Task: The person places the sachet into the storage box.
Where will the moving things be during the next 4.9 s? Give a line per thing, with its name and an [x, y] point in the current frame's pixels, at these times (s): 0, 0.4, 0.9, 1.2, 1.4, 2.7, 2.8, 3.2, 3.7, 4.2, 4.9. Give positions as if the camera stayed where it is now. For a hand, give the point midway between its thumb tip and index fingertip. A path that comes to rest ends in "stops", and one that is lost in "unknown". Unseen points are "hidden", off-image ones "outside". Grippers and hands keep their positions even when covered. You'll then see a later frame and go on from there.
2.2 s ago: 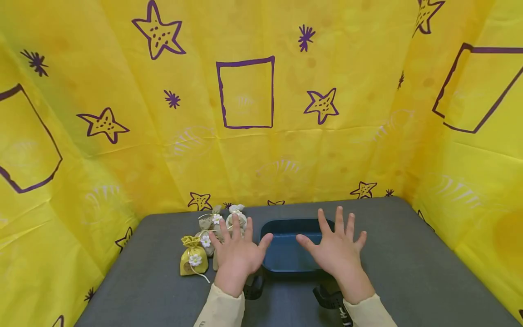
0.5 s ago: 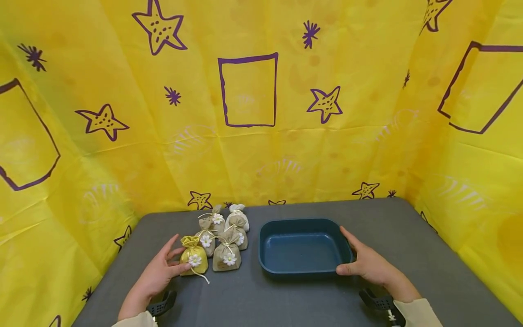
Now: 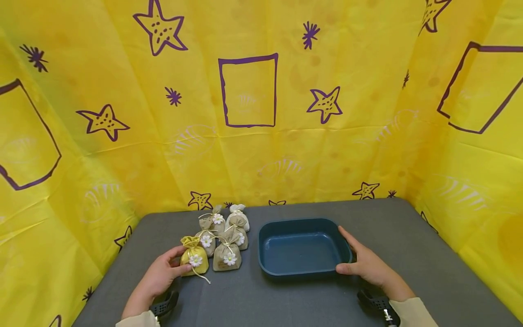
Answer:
yellow sachet with white flower: [194, 259] [194, 259] [192, 261] [186, 253] [188, 248] [282, 224] [289, 225] [307, 231] [320, 236] stops
left hand: [188, 260] [188, 261] [186, 262] [180, 253] [182, 247] [277, 223] [284, 224] [305, 230] [317, 235] stops

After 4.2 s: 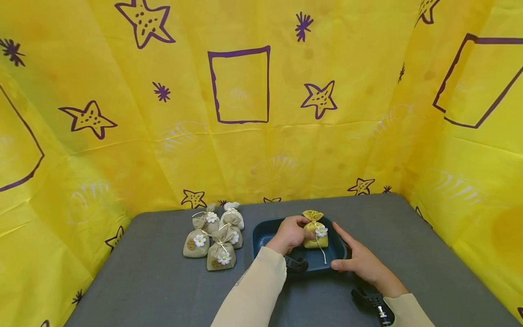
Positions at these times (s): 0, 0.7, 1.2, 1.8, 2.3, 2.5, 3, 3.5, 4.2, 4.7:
left hand: [311, 232] [312, 231] [310, 237] [286, 239] [214, 237] [202, 241] [195, 249] [205, 253] [215, 261] [219, 260]

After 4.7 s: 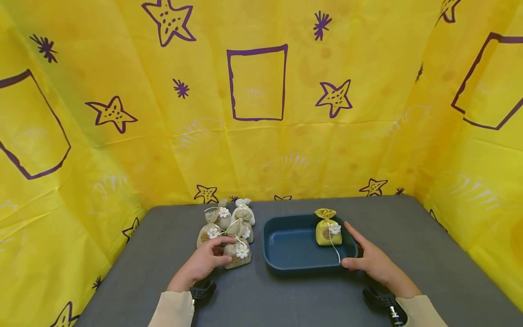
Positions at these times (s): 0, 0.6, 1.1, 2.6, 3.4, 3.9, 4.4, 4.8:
beige sachet with white flower: [237, 253] [238, 253] [237, 254] [249, 238] [286, 228] [299, 229] stops
left hand: [231, 253] [232, 254] [231, 253] [243, 236] [280, 227] [296, 231] stops

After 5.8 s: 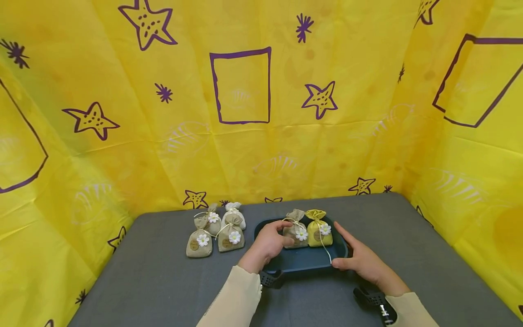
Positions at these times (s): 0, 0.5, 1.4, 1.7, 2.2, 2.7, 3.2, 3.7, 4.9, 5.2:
left hand: [292, 236] [271, 233] [178, 231] [178, 236] [185, 240] [189, 242] [194, 244] [197, 246] [190, 244] [194, 237]

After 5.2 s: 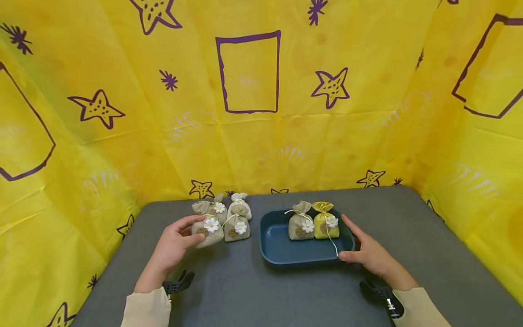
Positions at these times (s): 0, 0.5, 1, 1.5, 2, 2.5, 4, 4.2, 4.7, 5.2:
beige sachet with white flower: [208, 230] [235, 223] [265, 225] [275, 231] stops
left hand: [201, 228] [229, 222] [259, 225] [271, 231] [273, 228] [275, 227] [245, 228] [233, 228] [215, 227] [222, 228]

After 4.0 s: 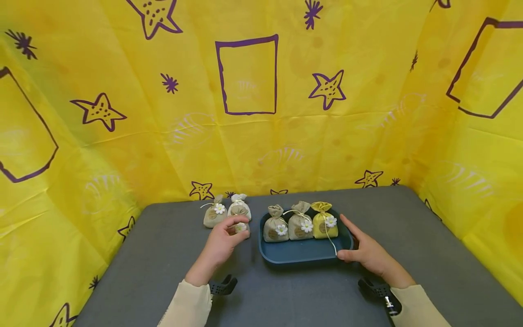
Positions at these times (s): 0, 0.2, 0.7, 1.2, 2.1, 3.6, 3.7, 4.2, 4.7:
beige sachet with white flower: [239, 227] [239, 227] [239, 227] [239, 227] [239, 230] [238, 239] [236, 238] [232, 231] [244, 220]
left hand: [245, 228] [233, 228] [215, 227] [222, 228] [231, 228] [233, 237] [231, 237] [228, 231] [238, 224]

